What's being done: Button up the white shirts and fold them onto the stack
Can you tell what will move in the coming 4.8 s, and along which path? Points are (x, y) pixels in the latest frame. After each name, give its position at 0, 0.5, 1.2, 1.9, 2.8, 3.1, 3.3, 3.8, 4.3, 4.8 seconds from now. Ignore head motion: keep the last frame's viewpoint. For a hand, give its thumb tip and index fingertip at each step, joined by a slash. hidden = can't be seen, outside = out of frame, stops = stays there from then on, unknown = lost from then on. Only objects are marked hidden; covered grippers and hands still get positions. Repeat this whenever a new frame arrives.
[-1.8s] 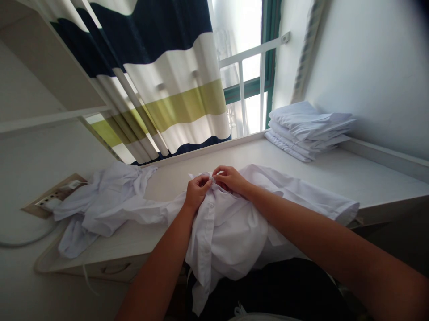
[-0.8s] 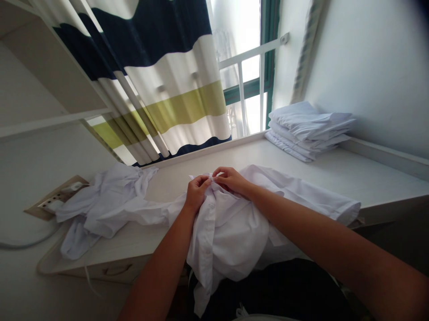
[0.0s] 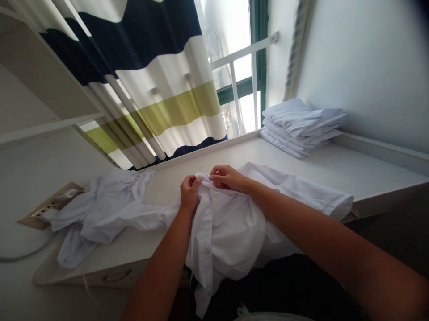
left hand: (202, 177)/(200, 180) (198, 175)/(196, 178) (204, 209)/(200, 215) (188, 185)/(184, 190) (213, 180)/(210, 177) (213, 179)/(206, 174) (214, 180)/(208, 175) (209, 177)/(203, 175) (211, 178)/(204, 176) (211, 177)/(203, 179)
right hand: (210, 179)/(212, 180) (225, 188)/(226, 188) (218, 178)/(219, 177) (209, 191)/(209, 191) (213, 174)/(213, 175) stops

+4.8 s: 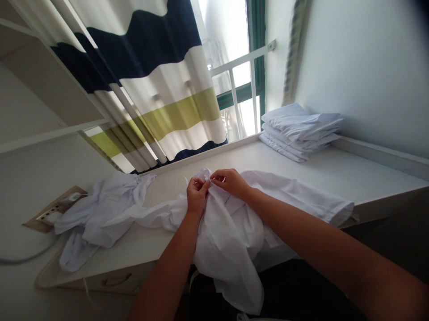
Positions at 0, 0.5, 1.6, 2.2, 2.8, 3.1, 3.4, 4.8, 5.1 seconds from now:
left hand: (210, 182)/(202, 183) (211, 183)/(208, 182) (212, 184)/(207, 182) (211, 184)/(206, 181) (213, 184)/(208, 182) (214, 185)/(208, 181) (215, 185)/(208, 182) (218, 189)/(215, 183) (217, 188)/(214, 182)

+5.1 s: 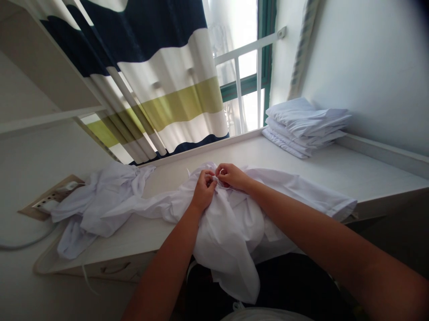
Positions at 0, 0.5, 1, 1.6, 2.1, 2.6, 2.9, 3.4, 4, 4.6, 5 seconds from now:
white long-sleeved shirt: (229, 220) (228, 220) (228, 220) (228, 220) (228, 219) (229, 220) (228, 219) (232, 212) (230, 212) (224, 217) (226, 216)
left hand: (219, 181)/(215, 176) (218, 181)/(212, 175) (218, 181)/(212, 176) (218, 181)/(211, 176) (217, 178)/(211, 175) (219, 180)/(212, 174) (217, 178)/(210, 174) (216, 182)/(206, 180) (218, 204)/(217, 207) (221, 210)/(213, 218) (222, 210)/(220, 215)
right hand: (218, 179)/(217, 177) (214, 179)/(215, 177) (216, 178)/(215, 177) (216, 178)/(216, 177) (215, 177)/(217, 177) (214, 177)/(216, 178) (218, 162)/(220, 171) (240, 197)/(238, 191) (230, 199)/(230, 201) (223, 210)/(225, 203) (224, 210)/(223, 204)

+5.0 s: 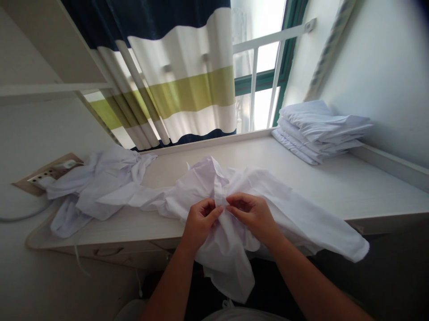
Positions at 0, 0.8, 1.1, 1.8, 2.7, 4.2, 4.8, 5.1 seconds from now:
left hand: (224, 207)/(221, 212) (226, 207)/(223, 213) (226, 207)/(222, 214) (224, 207)/(223, 219) (224, 207)/(223, 217) (226, 207)/(223, 219) (223, 204)/(220, 216) (223, 203)/(217, 199)

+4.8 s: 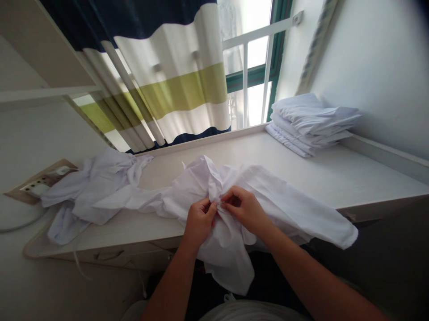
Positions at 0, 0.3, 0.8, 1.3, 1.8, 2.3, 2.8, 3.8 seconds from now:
left hand: (219, 201)/(216, 213) (218, 200)/(213, 197) (220, 202)/(212, 197) (219, 202)/(212, 196) (220, 204)/(213, 196) (220, 204)/(213, 193) (223, 209)/(215, 193) (221, 209)/(219, 196)
right hand: (223, 205)/(223, 203) (222, 204)/(222, 202) (223, 207)/(222, 208) (222, 207)/(219, 205) stops

